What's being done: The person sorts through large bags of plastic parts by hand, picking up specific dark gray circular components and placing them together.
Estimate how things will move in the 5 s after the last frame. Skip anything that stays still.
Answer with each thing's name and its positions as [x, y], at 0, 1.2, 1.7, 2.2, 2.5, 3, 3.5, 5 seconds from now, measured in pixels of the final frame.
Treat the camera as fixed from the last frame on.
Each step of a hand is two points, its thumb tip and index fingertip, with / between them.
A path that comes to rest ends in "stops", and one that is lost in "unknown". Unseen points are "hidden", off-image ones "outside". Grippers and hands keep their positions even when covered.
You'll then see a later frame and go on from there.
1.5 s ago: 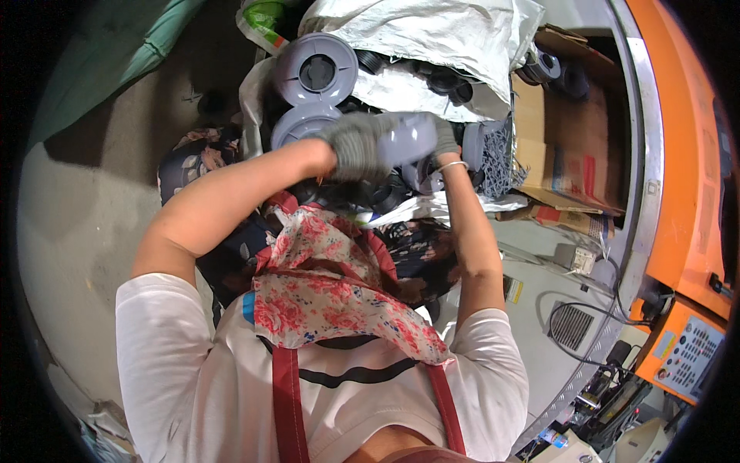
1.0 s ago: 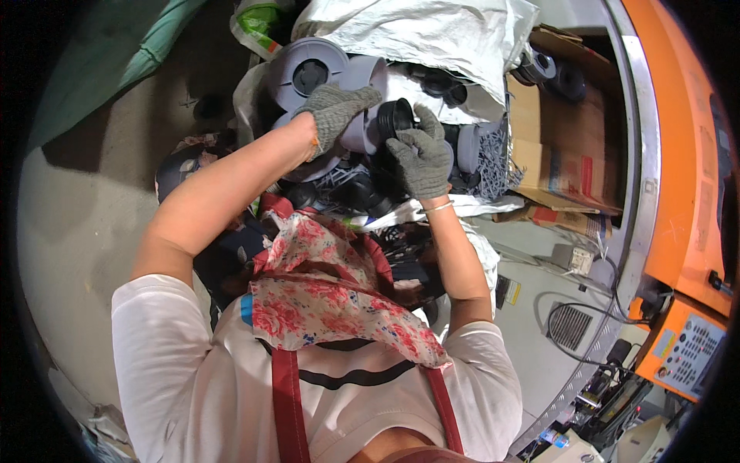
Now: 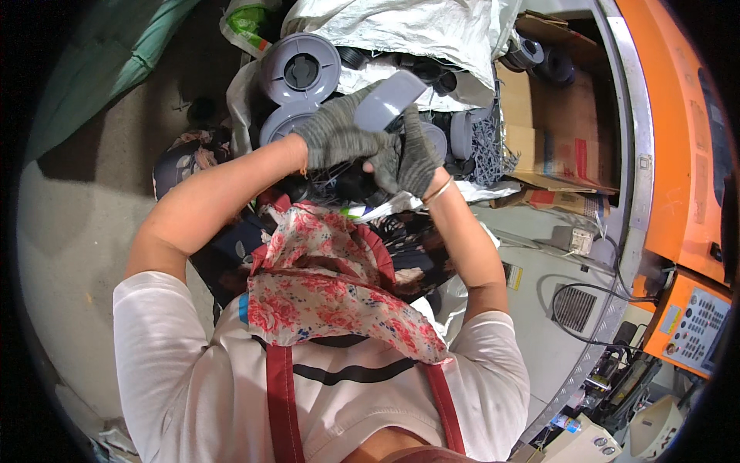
gray plastic ring: [390, 101] [305, 95] stops
gray plastic ring: [430, 141] [376, 106] [392, 141] [391, 150] [399, 150] [408, 144] [385, 176] [370, 137]
black threaded cap: hidden [411, 123] [404, 150] [406, 151] [405, 159] [411, 156] [393, 186] hidden
left hand: [387, 142]/[391, 103] [388, 105]/[378, 104] [376, 140]/[400, 127] [405, 141]/[411, 138] [406, 139]/[412, 143] [413, 138]/[413, 132] [414, 157]/[408, 152] [405, 154]/[396, 131]
right hand: [405, 109]/[374, 129] [398, 133]/[426, 110] [403, 169]/[401, 123] [388, 167]/[412, 129] [396, 177]/[413, 135] [402, 168]/[422, 131] [399, 205]/[392, 183] [432, 130]/[437, 124]

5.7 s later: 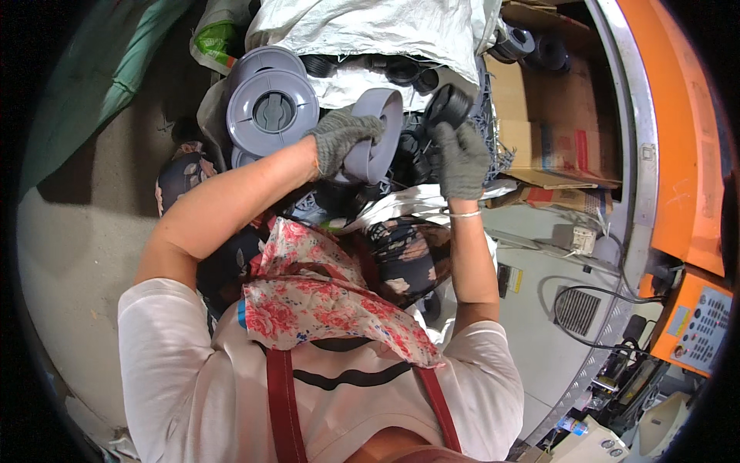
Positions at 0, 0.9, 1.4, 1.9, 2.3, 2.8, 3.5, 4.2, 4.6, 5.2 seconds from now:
gray plastic ring: [273, 112] [273, 112] [273, 112] [273, 112] [274, 111] [288, 140] [281, 192] [360, 204] hidden hidden
gray plastic ring: [375, 135] [389, 133] [387, 107] [320, 108] [310, 102] [324, 134] [307, 193] [434, 262] hidden hidden
gray plastic ring: hidden hidden hidden [381, 151] [354, 129] [372, 123] [339, 188] hidden hidden hidden
gray plastic ring: [266, 67] [266, 67] [266, 67] [266, 67] [271, 66] [276, 86] [293, 133] outside hidden hidden
black threaded cap: [447, 108] [394, 142] hidden hidden hidden hidden hidden hidden hidden hidden
left hand: [386, 132]/[388, 126] [375, 133]/[384, 125] [351, 161]/[369, 100] [315, 153]/[326, 123] [266, 44]/[263, 41] [270, 77]/[283, 79] [285, 152]/[296, 153] [243, 243]/outside unknown
right hand: [429, 129]/[430, 123] [384, 165]/[405, 135] [389, 129]/[389, 134] [389, 144]/[409, 144] [362, 136]/[350, 133] [383, 124]/[374, 118] [345, 191]/[324, 185] [419, 154]/[383, 115] unknown

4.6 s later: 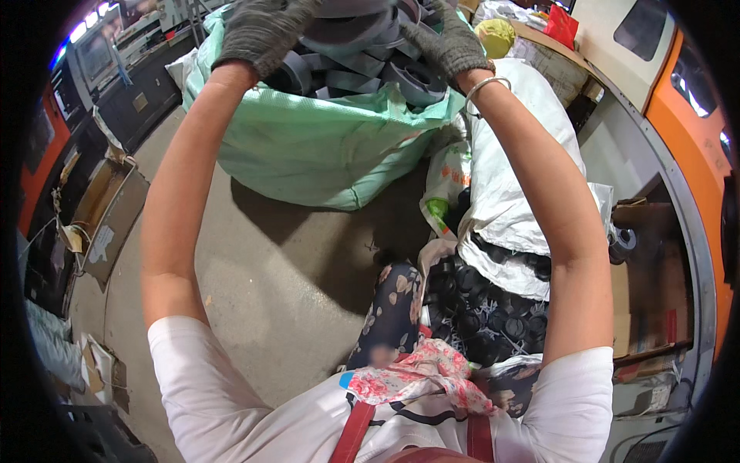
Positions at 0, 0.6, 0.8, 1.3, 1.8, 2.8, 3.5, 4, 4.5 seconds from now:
black threaded cap: [385, 257] [385, 257] [385, 257] [385, 241] [384, 228] hidden hidden hidden hidden
bunch of gray plastic sprues: hidden hidden hidden hidden [590, 339] [590, 339] [589, 335] [611, 323] [619, 383]
left hand: outside [280, 82]/[290, 59] [358, 238]/[369, 224] [374, 263]/[369, 247] [386, 242]/[380, 221] [522, 237]/[538, 218] stops
right hand: [406, 14]/outside [459, 121]/[469, 101] [491, 230]/[495, 207] [472, 380]/[476, 367] [506, 356]/[513, 347] [570, 337]/[584, 320] [581, 335]/[593, 329] [612, 321]/[617, 319] [637, 378]/[646, 367]

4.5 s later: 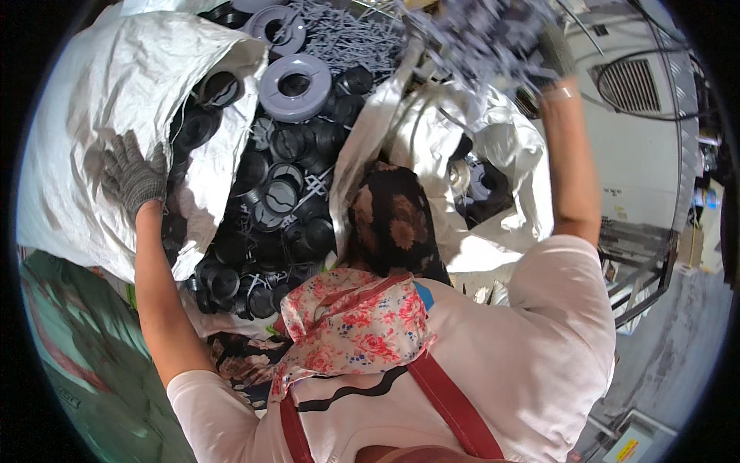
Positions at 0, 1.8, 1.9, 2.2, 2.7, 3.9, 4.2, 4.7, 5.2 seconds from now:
bunch of gray plastic sprues: hidden [328, 14] [328, 14] [330, 23] [334, 27] outside outside [509, 175] [472, 184]
right hand: [509, 13]/outside [328, 52]/[320, 17] [328, 53]/[320, 19] [327, 54]/[321, 27] [323, 52]/[323, 30] outside outside [524, 200]/[527, 168] [388, 44]/[378, 27]

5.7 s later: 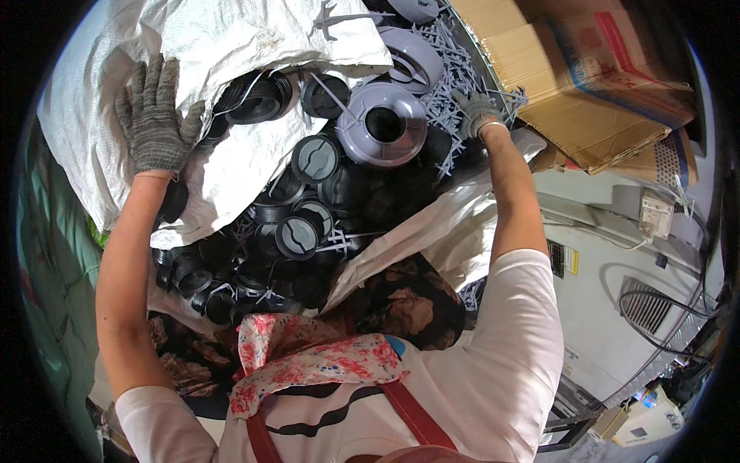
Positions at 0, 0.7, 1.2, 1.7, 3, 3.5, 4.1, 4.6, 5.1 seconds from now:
bunch of gray plastic sprues: [456, 106] [465, 110] [480, 93] [605, 302] [475, 309] hidden hidden hidden hidden
bunch of gray plastic sprues: hidden hidden hidden [452, 107] [452, 107] [415, 60] [426, 72] [428, 77] [437, 96]
left hand: [188, 100]/[173, 56] [194, 98]/[175, 55] [199, 99]/[178, 59] [206, 91]/[181, 52] [199, 98]/[175, 57] [194, 106]/[173, 58] [195, 106]/[172, 57] [197, 105]/[172, 59] [207, 96]/[182, 55]
right hand: [465, 135]/[455, 94] [464, 134]/[458, 113] [484, 90]/[486, 73] [583, 289]/[588, 257] [444, 102]/[470, 69] [412, 49]/[455, 25] [429, 54]/[446, 42] [433, 61]/[446, 46] [464, 74]/[465, 57]

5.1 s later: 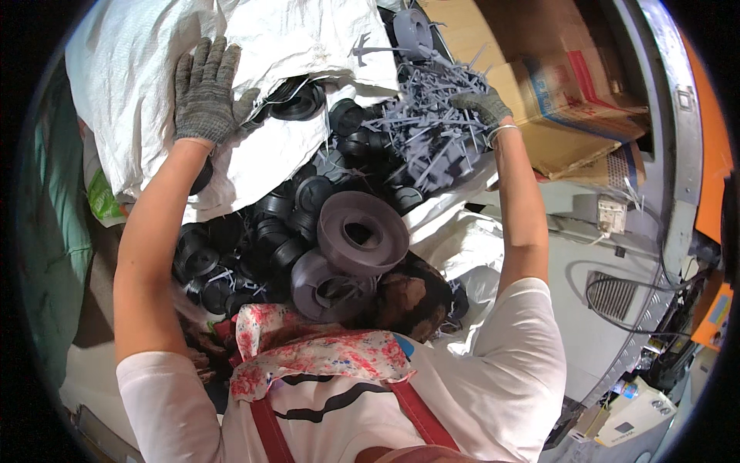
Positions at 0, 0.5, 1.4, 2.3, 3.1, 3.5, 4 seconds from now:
gray plastic ring: [444, 160] [444, 160] [420, 147] [327, 179] stops
bunch of gray plastic sprues: [439, 116] [531, 293] [457, 305] hidden hidden hidden hidden
bunch of gray plastic sprues: hidden hidden [447, 123] [413, 121] [425, 117] [470, 104] [576, 239]
right hand: [453, 102]/[454, 88] [530, 294]/[535, 263] [406, 179]/[420, 147] [419, 130]/[432, 97] [434, 131]/[447, 101] [474, 92]/[485, 70] [568, 207]/[575, 184]

